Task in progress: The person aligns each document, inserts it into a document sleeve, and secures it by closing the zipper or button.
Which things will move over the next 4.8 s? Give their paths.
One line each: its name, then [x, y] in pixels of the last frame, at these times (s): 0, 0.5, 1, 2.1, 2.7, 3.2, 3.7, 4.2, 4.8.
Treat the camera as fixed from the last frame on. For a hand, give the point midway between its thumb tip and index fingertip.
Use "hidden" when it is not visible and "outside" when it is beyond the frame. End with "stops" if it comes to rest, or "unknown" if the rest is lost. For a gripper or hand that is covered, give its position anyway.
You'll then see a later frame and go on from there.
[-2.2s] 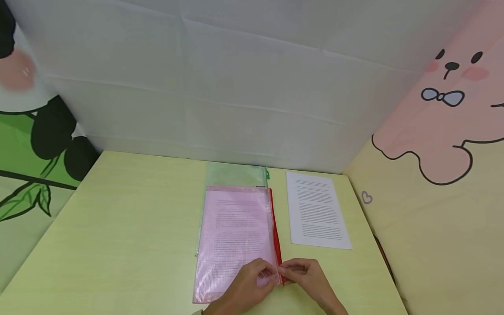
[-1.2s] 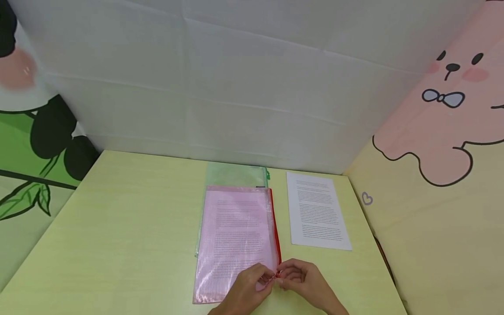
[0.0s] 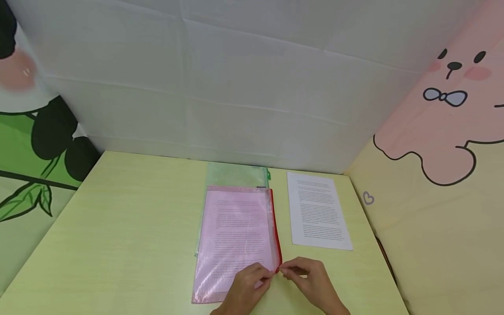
left hand: [265, 277] [264, 274] [261, 273] [259, 275] [257, 276] [256, 277] [256, 277] [256, 278] [255, 281]
right hand: [274, 269] [275, 262] [275, 255] [275, 238] [274, 227] [274, 218] [274, 210] [276, 202] [278, 197]

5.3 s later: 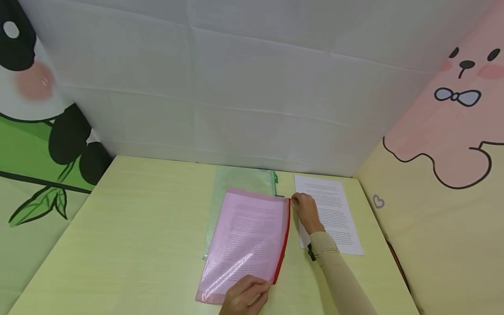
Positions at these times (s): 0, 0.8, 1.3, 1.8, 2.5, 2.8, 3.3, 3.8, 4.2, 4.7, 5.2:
pink zipper sleeve with document: [246, 242] [245, 243] [245, 244] [246, 244] [248, 245] [249, 245] [249, 246] [249, 245] [249, 243] [244, 241] [233, 233]
left hand: [262, 287] [262, 285] [264, 290] [270, 295] [235, 260] [224, 248] [211, 236] [206, 237] [207, 238] [202, 232] [191, 224]
right hand: [285, 199] [281, 220] [279, 233] [279, 234] [279, 234] [279, 234] [279, 234] [278, 234] [279, 232] [273, 228] [264, 221]

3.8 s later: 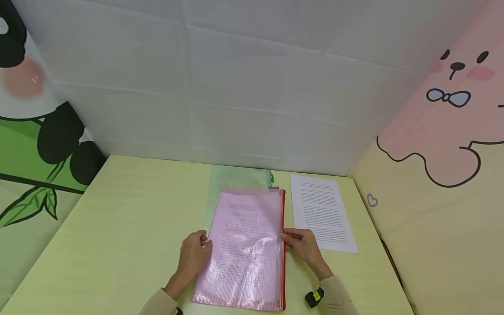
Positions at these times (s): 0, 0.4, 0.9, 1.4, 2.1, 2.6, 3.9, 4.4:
pink zipper sleeve with document: [245, 245] [245, 242] [240, 240] [229, 233] [212, 224] [197, 217] [156, 209] [146, 207]
left hand: [201, 237] [202, 238] [197, 232] [186, 224] [167, 217] [152, 211] [111, 203] [99, 202]
right hand: [274, 233] [275, 232] [269, 228] [260, 221] [243, 210] [230, 205] [193, 196] [181, 194]

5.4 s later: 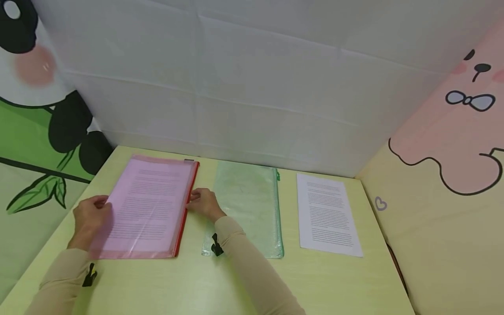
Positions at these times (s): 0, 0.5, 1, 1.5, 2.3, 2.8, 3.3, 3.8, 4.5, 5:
left hand: [102, 200] [101, 200] [116, 198] [133, 195] [164, 198] [184, 205] [198, 216] [201, 222] stops
right hand: [182, 199] [184, 198] [194, 201] [204, 203] [241, 204] [258, 206] [269, 213] [272, 217] stops

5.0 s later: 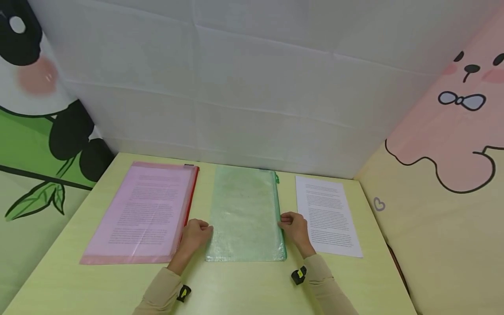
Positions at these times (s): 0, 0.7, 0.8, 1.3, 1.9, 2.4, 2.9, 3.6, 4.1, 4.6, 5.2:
green zipper sleeve: [246, 212] [246, 214] [245, 214] [246, 218] [247, 227] [248, 234] stops
left hand: [203, 227] [204, 227] [204, 227] [203, 230] [203, 240] [203, 246] [202, 250] [203, 240] [207, 233] [211, 227] [217, 223]
right hand: [272, 220] [273, 220] [273, 221] [274, 225] [276, 236] [278, 245] [279, 248] [280, 229] [281, 218] [280, 211] [276, 209]

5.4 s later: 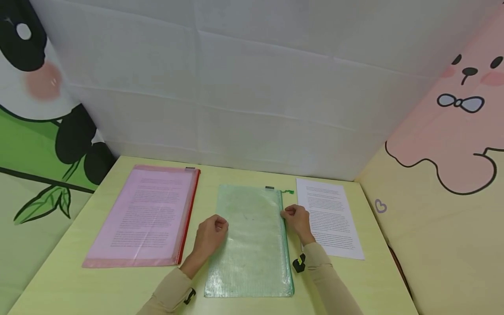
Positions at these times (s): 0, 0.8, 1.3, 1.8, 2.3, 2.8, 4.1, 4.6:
green zipper sleeve: [250, 239] [250, 240] [250, 242] [249, 243] [249, 244] [248, 247] [244, 252] [245, 254]
left hand: [220, 224] [225, 219] [229, 214] [231, 210] [235, 203] [246, 195] [252, 199] [255, 203]
right hand: [276, 211] [276, 212] [276, 212] [276, 213] [274, 215] [271, 218] [267, 218] [269, 208]

